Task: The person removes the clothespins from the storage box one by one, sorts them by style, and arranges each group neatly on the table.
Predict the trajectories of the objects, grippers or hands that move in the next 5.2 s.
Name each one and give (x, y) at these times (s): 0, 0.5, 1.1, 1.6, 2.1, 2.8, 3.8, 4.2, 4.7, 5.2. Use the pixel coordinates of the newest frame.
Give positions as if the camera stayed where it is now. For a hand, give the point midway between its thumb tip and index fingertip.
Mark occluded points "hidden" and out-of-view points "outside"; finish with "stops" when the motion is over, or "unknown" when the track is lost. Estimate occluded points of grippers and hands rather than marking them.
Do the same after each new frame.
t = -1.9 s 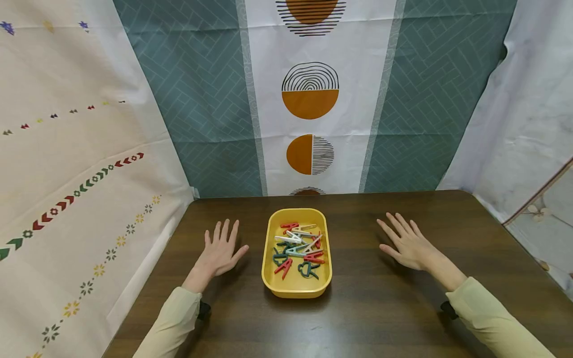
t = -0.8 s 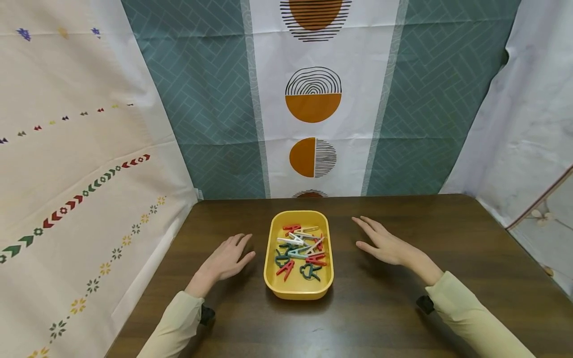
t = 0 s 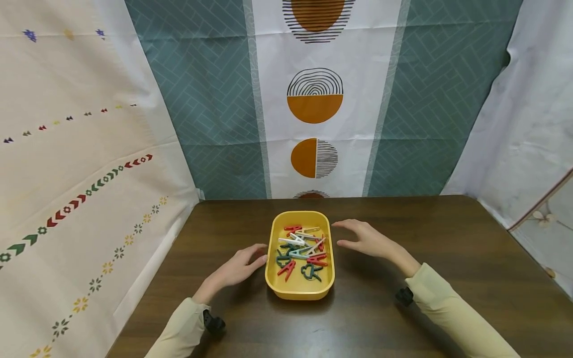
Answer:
pale pink clothespin: (314, 247) (314, 247) (314, 247) (311, 250) (308, 247) (317, 230) (352, 222) (360, 227) stops
right hand: (333, 236) (318, 239) (313, 249) (316, 251) (310, 251) (317, 233) (350, 229) (358, 236) (358, 227) (347, 217)

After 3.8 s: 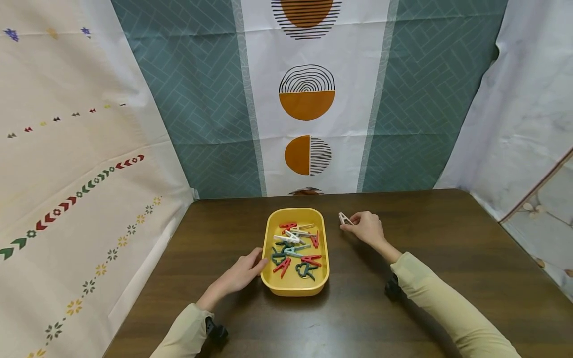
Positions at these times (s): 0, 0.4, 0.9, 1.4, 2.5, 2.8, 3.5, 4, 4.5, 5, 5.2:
pale pink clothespin: (345, 219) (353, 224) stops
pale yellow clothespin: (304, 227) (304, 227) (304, 227) (304, 227) (304, 227) (301, 228) (297, 229) (304, 217) (322, 211) (339, 213) (345, 215)
right hand: (344, 226) (352, 232) (351, 223) (340, 214) (298, 225) (297, 228) (299, 232) (304, 220) (321, 215) (337, 218) (344, 219)

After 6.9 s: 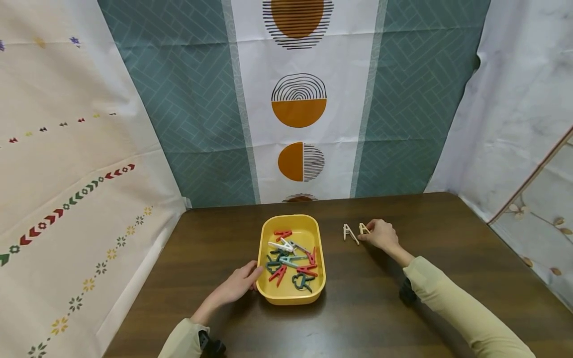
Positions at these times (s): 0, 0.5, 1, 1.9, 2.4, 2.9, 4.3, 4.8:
right hand: (362, 233) (362, 229) (353, 221) (322, 224) (306, 233) (296, 239) (291, 251) (291, 250)

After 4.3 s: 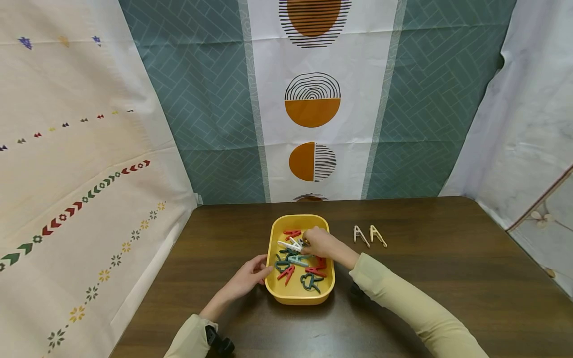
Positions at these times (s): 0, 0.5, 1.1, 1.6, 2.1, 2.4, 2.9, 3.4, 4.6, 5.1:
grey-blue clothespin: (303, 245) (301, 244) (298, 240) (300, 233) (303, 230) (308, 228) (320, 226) (335, 228) (360, 231) (369, 230)
right hand: (300, 252) (300, 250) (297, 247) (298, 236) (302, 234) (308, 232) (320, 231) (335, 232) (359, 236) (369, 235)

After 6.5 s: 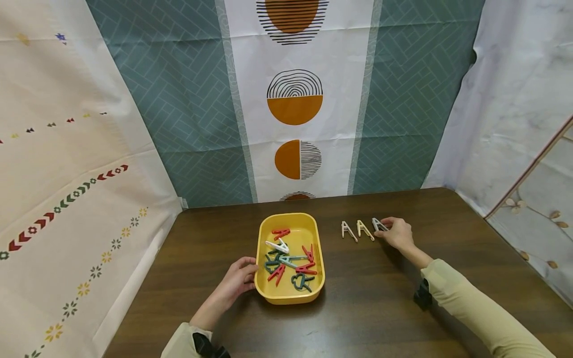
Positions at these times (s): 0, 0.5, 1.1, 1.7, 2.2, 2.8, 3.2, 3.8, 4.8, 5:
right hand: (377, 228) (378, 229) (377, 230) (376, 224) (367, 220) (357, 216) (347, 219) (334, 224) (308, 228) (302, 234)

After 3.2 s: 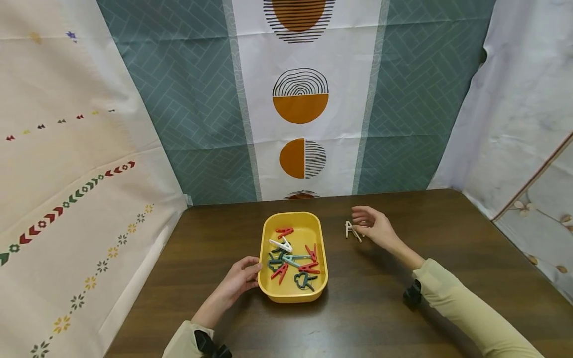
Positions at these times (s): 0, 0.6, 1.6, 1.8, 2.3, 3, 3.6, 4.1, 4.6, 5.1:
light teal clothespin: (292, 259) (292, 259) (292, 259) (292, 259) (292, 259) (292, 258) (291, 259) (290, 262) (290, 254) (294, 241)
right hand: (351, 218) (338, 224) (312, 228) (305, 233) (296, 250) (293, 262) (294, 264) (292, 266) (291, 258) (290, 243)

